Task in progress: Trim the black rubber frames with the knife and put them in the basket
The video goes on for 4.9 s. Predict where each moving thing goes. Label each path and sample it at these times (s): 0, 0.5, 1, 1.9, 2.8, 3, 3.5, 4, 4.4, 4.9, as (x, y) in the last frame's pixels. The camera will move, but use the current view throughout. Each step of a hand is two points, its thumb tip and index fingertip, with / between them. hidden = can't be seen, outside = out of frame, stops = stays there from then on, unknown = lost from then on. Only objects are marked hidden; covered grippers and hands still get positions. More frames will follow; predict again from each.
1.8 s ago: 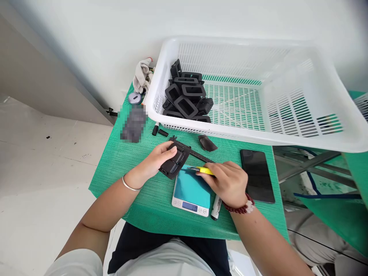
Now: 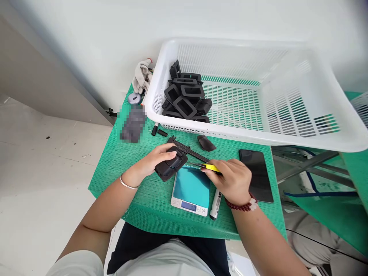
black rubber frame: (171, 164) (173, 159) (171, 153) (174, 152) (170, 152) (170, 153) (169, 154) stops
left hand: (177, 152)/(177, 157) (177, 155)/(175, 149) (175, 146)/(178, 142) (173, 153)/(169, 149) (169, 146)/(168, 147) (170, 147)/(168, 148) stops

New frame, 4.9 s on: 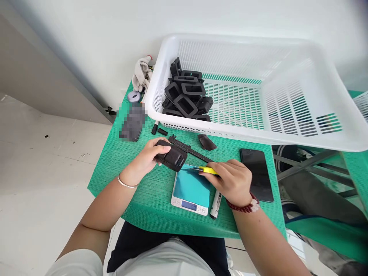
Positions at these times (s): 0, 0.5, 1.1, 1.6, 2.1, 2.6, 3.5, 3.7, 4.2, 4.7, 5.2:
black rubber frame: (171, 156) (170, 154) (169, 152) (168, 149) (167, 146) (168, 149) (171, 153) (172, 155) (169, 158) (167, 152) (172, 147)
yellow utility knife: (208, 170) (212, 164) (209, 170) (207, 163) (203, 165) (209, 161) (214, 164) (214, 160) (207, 165) (204, 167) (203, 166)
left hand: (170, 147)/(169, 150) (171, 147)/(169, 150) (169, 144)/(167, 147) (170, 142)/(165, 145) (168, 140)/(163, 143) (169, 141)/(165, 144) (169, 144)/(168, 148) (170, 145)/(166, 151) (159, 140)/(169, 142) (148, 133)/(165, 137) (174, 146)/(178, 141)
right hand: (203, 169)/(208, 168) (204, 165)/(211, 163) (202, 169)/(209, 168) (200, 165)/(209, 163) (198, 164)/(207, 164) (203, 162)/(210, 162) (208, 163)/(212, 163) (210, 161)/(214, 160) (200, 165)/(208, 164) (195, 170)/(205, 167) (195, 167)/(205, 165)

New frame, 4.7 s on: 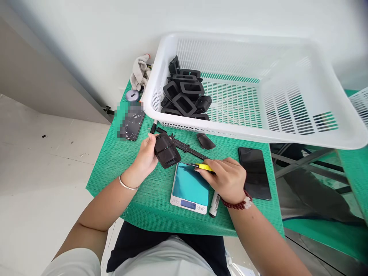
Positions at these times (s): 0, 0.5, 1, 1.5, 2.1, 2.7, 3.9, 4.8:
black rubber frame: (167, 151) (171, 146) (169, 145) (169, 148) (174, 156) (175, 157) (172, 149) (170, 150)
yellow utility knife: (204, 166) (202, 165) (208, 162) (204, 168) (209, 162) (203, 172) (215, 160) (214, 158)
left hand: (147, 132)/(164, 136) (173, 145)/(177, 140) (170, 141)/(174, 137) (170, 140)/(176, 140) (176, 145)/(178, 150) (174, 147)/(178, 153) (175, 143)/(179, 141) (175, 147)/(169, 148)
right hand: (195, 169)/(204, 166) (195, 166)/(204, 164) (199, 163)/(208, 163) (198, 167)/(205, 167) (201, 163)/(208, 162) (198, 171)/(204, 170) (206, 159)/(212, 159) (206, 160)/(214, 159)

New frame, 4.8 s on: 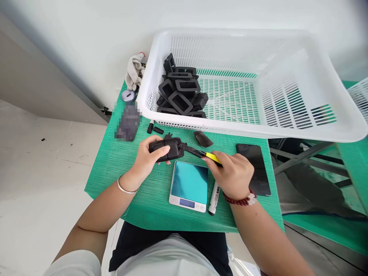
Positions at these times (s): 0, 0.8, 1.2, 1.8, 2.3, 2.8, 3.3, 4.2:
black rubber frame: (167, 150) (165, 149) (165, 150) (166, 150) (167, 155) (168, 157) (169, 160) (172, 158)
yellow utility knife: (211, 156) (206, 161) (207, 159) (209, 159) (208, 164) (208, 164) (214, 161) (215, 159)
left hand: (171, 146)/(165, 148) (167, 143)/(163, 146) (167, 142)/(162, 147) (168, 144)/(164, 147) (167, 147)/(166, 149) (167, 150)/(167, 151) (168, 152)/(169, 152) (174, 170)/(172, 153)
right hand: (203, 158)/(211, 157) (199, 162)/(208, 161) (200, 161)/(208, 159) (201, 160)/(208, 158) (199, 165)/(207, 163) (199, 167)/(205, 163) (203, 163)/(210, 161) (204, 161)/(211, 159)

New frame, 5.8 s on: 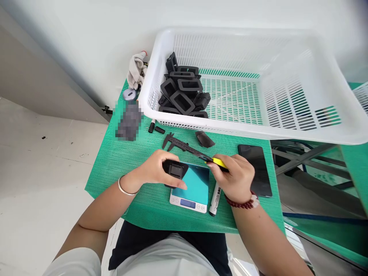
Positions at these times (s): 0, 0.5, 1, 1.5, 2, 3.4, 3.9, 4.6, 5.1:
black rubber frame: (174, 172) (172, 165) (173, 167) (172, 167) (172, 166) (176, 163) (178, 164) (177, 165) (172, 151)
yellow utility knife: (217, 162) (202, 166) (200, 169) (202, 171) (203, 167) (203, 169) (207, 168) (209, 166) (216, 162)
left hand: (185, 191)/(169, 176) (187, 176)/(173, 165) (188, 178)/(174, 167) (190, 179)/(175, 165) (191, 179)/(175, 165) (189, 178)/(185, 159) (189, 182)/(186, 162) (186, 181)/(183, 161) (163, 157)/(162, 142)
right hand: (205, 161)/(211, 160) (196, 167)/(203, 166) (195, 169)/(202, 166) (195, 169)/(201, 167) (195, 168)/(202, 165) (194, 170)/(202, 167) (195, 170)/(203, 166) (196, 169)/(203, 165) (206, 162)/(211, 161)

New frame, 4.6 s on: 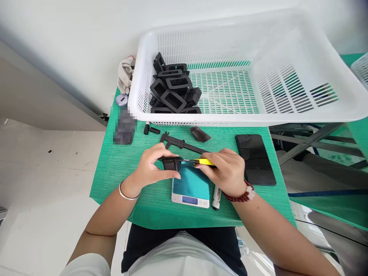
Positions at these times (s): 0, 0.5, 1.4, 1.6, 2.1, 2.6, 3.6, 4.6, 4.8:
black rubber frame: (171, 164) (164, 151) (167, 155) (167, 156) (168, 157) (168, 157) (169, 157) (172, 154) (170, 152)
yellow utility knife: (204, 161) (211, 157) (211, 154) (210, 158) (208, 160) (211, 159) (211, 155) (207, 158) (211, 157)
left hand: (182, 179)/(178, 159) (154, 158)/(154, 143) (168, 157)/(161, 156) (168, 157)/(159, 159) (168, 157)/(161, 158) (169, 156)/(161, 158) (170, 157)/(162, 160) (169, 160)/(177, 146) (178, 162)/(176, 147)
right hand: (192, 166)/(199, 161) (201, 158)/(207, 157) (201, 156)/(208, 155) (200, 158)/(207, 156) (200, 158)/(204, 157) (199, 157)/(204, 157) (200, 155)/(206, 155) (198, 157)/(203, 157) (199, 157)/(207, 156)

